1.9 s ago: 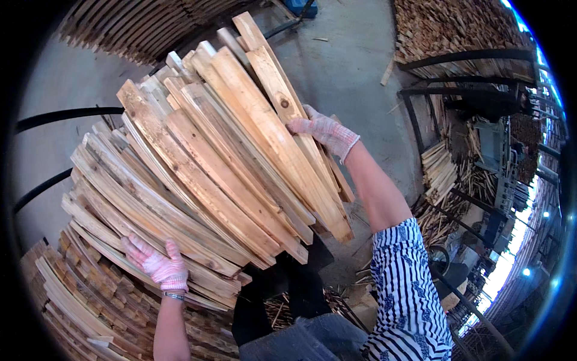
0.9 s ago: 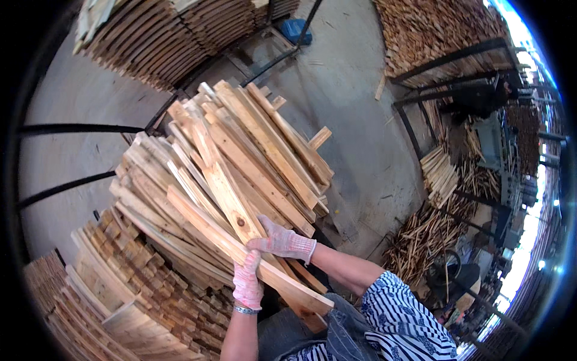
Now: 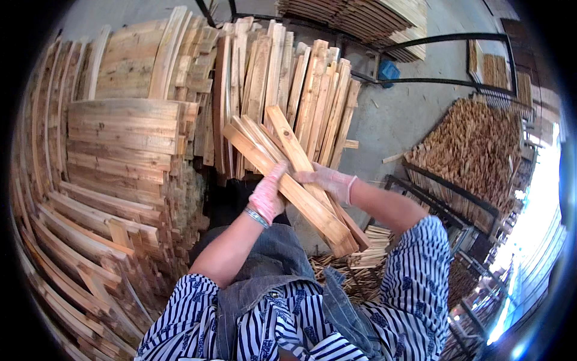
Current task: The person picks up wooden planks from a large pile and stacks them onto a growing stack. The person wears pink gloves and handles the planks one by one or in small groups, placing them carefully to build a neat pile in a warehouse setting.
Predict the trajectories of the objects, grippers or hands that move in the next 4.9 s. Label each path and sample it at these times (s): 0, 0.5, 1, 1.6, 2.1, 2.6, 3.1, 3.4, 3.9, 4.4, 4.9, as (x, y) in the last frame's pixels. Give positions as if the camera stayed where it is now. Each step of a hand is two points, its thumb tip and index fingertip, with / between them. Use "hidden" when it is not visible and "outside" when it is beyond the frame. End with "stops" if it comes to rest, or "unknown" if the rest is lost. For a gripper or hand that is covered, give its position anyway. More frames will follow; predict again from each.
bundle of wooden planks: (287, 188) (254, 149) (29, 136) (74, 132) (163, 156) (169, 151) (166, 152) (167, 152) (132, 128) (134, 107) (137, 83)
wooden plank with a dark knot: (305, 171) (277, 135) hidden (69, 112) (104, 118) (122, 82) (112, 87) (120, 84) (105, 90) (105, 90) (128, 59)
left hand: (286, 162)/(290, 164) (286, 186)/(283, 165) (100, 207)/(62, 183) (118, 158)/(91, 161) (146, 153)/(160, 155) (160, 142)/(164, 168) (162, 148)/(165, 164) (162, 150)/(167, 159) (120, 152)/(138, 125) (172, 131)/(138, 148) (176, 129)/(140, 150)
right hand: (296, 176)/(297, 175) (288, 184)/(288, 145) (96, 208)/(76, 110) (111, 178)/(86, 134) (130, 133)/(130, 103) (127, 87)/(130, 67) (121, 94)/(115, 69) (127, 89)/(122, 67) (145, 176)/(132, 107) (137, 131)/(121, 98) (119, 65)/(133, 46)

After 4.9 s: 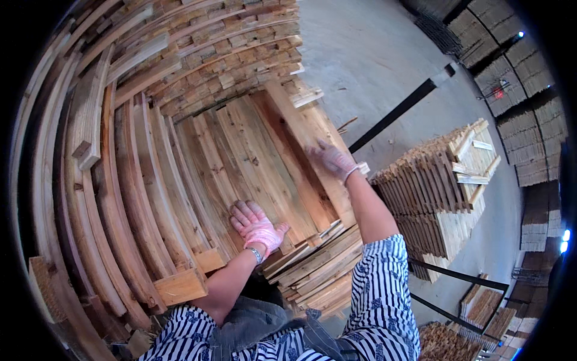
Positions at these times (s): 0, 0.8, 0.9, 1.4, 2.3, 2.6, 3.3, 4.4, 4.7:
bundle of wooden planks: (296, 167) (288, 153) (290, 152) (292, 154) (283, 150) (281, 150) (296, 159) stops
wooden plank with a dark knot: (313, 151) (300, 149) (302, 146) (301, 147) (295, 145) (292, 145) (322, 140) (312, 148) (313, 142)
right hand: (306, 146)/(316, 137) (288, 171)/(307, 141) (292, 165)/(310, 138) (290, 165)/(306, 138) (290, 162)/(288, 141) (284, 161)/(286, 142) (318, 131)/(328, 122) (298, 142)/(315, 125) (302, 139)/(313, 123)

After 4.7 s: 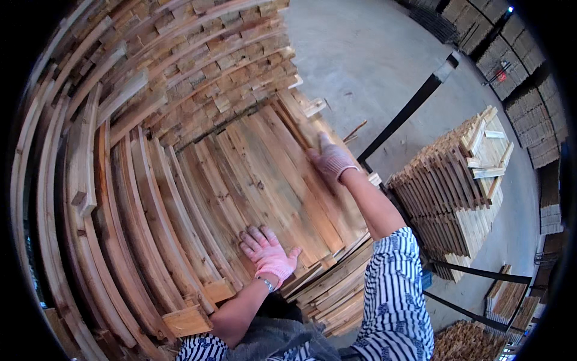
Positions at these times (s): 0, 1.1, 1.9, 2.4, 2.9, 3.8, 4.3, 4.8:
bundle of wooden planks: hidden (385, 295) (385, 295) (376, 322) (379, 326) (372, 330) outside outside
wide orange-toned wooden plank: hidden hidden (367, 299) (367, 296) (363, 301) (335, 319) (353, 356) (342, 342)
left hand: (296, 248)/(261, 226) (281, 231)/(252, 212) (317, 308)/(311, 315) (322, 309)/(315, 317) (326, 315)/(319, 321) (325, 332)/(323, 305) outside/(323, 347) (342, 329)/(339, 335)
right hand: (310, 156)/(320, 138) (304, 282)/(312, 273) (364, 315)/(361, 316) (355, 311)/(358, 315) (355, 316)/(355, 319) (336, 332)/(337, 324) outside/(359, 352) (360, 335)/(343, 332)

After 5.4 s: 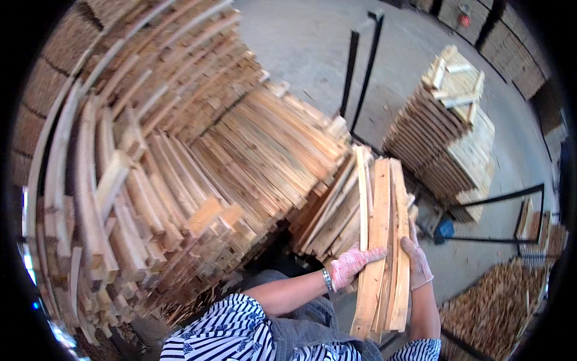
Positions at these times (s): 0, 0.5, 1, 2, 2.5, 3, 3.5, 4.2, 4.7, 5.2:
bundle of wooden planks: (379, 244) (287, 174) (279, 192) (284, 190) (284, 189) (282, 188) (277, 189) (272, 196) (268, 199) (266, 200)
wide orange-toned wooden plank: (400, 244) (303, 152) (304, 137) (306, 129) (300, 136) (301, 134) (300, 116) (313, 114) stops
left hand: (386, 251)/(386, 243) (296, 184)/(290, 178) (291, 188)/(269, 198) (291, 191)/(271, 199) (298, 195)/(271, 204) (293, 193)/(272, 195) (288, 193)/(266, 193) (278, 199)/(271, 197) (270, 195)/(271, 194) (265, 192)/(270, 194)
right hand: (404, 241)/(406, 219) (298, 167)/(304, 129) (292, 155)/(300, 131) (300, 134)/(306, 117) (304, 121)/(310, 107) (301, 143)/(298, 124) (302, 127)/(299, 114) (278, 151)/(283, 131) (284, 158)/(288, 147) (280, 170)/(277, 152)

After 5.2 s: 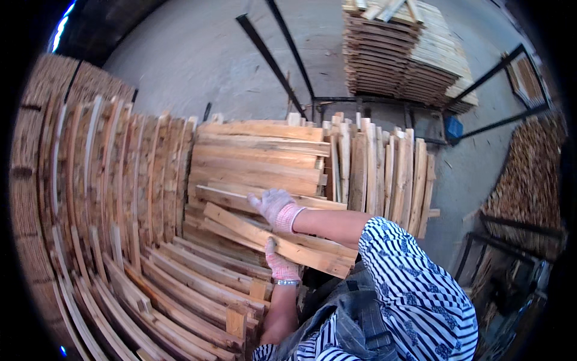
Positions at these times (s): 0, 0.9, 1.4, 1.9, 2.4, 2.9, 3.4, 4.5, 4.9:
bundle of wooden planks: (275, 242) (271, 240) (271, 238) (276, 230) (282, 244) (256, 258) (275, 245) (270, 251) (265, 251)
wide orange-toned wooden plank: (261, 131) (251, 124) (250, 123) (260, 129) stops
bunch of thin wooden strips: hidden hidden hidden hidden (276, 206) (238, 219) (277, 214) (276, 204) (261, 179)
left hand: (269, 239)/(276, 232) (282, 241)/(285, 241) (283, 240)/(284, 237) (284, 231)/(283, 226) (283, 263)/(299, 238) (266, 282)/(282, 251) (281, 263)/(296, 240) (269, 261)/(270, 249) (278, 258)/(275, 249)
right hand: (268, 211)/(254, 195) (249, 126)/(247, 120) (244, 123)/(247, 109) (272, 172)/(269, 153) (295, 219)/(294, 214) (288, 200)/(276, 185) (288, 216)/(287, 207) (271, 221)/(276, 182) (267, 188)/(263, 168)

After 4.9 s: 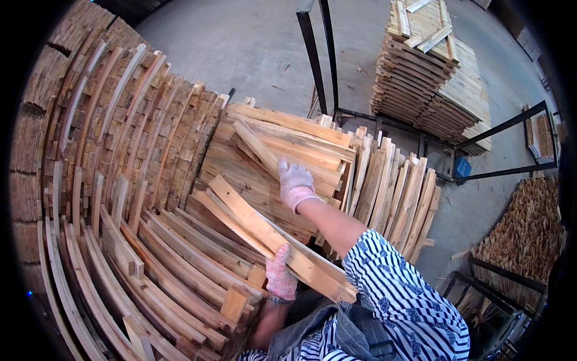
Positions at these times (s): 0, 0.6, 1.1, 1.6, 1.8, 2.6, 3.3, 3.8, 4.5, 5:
bundle of wooden planks: (270, 239) (265, 254) (216, 271) (224, 262) (231, 251) (252, 228) (312, 189) (283, 196) (248, 220) (259, 229)
bunch of thin wooden strips: (279, 170) (374, 200) (349, 197) (336, 212) (323, 214) (276, 154) (229, 171) (213, 156) (215, 151) (218, 140)
narrow wooden plank: (282, 189) (282, 189) (282, 189) (282, 189) (282, 189) (282, 189) (282, 189) (282, 189) (282, 189) (304, 189)
left hand: (284, 247)/(279, 239) (282, 277)/(272, 259) (274, 313)/(257, 280) (276, 307)/(268, 281) (280, 299)/(267, 273) (298, 284)/(288, 261) (326, 271)/(295, 237) (315, 261)/(280, 243) (303, 263)/(276, 246) (293, 256)/(282, 241)
right hand: (284, 180)/(283, 159) (366, 202)/(379, 196) (339, 201)/(352, 194) (323, 229)/(335, 218) (308, 232)/(325, 219) (306, 197)/(311, 168) (262, 157)/(244, 155) (212, 152)/(208, 150) (209, 152)/(211, 150) (308, 199)/(299, 183)

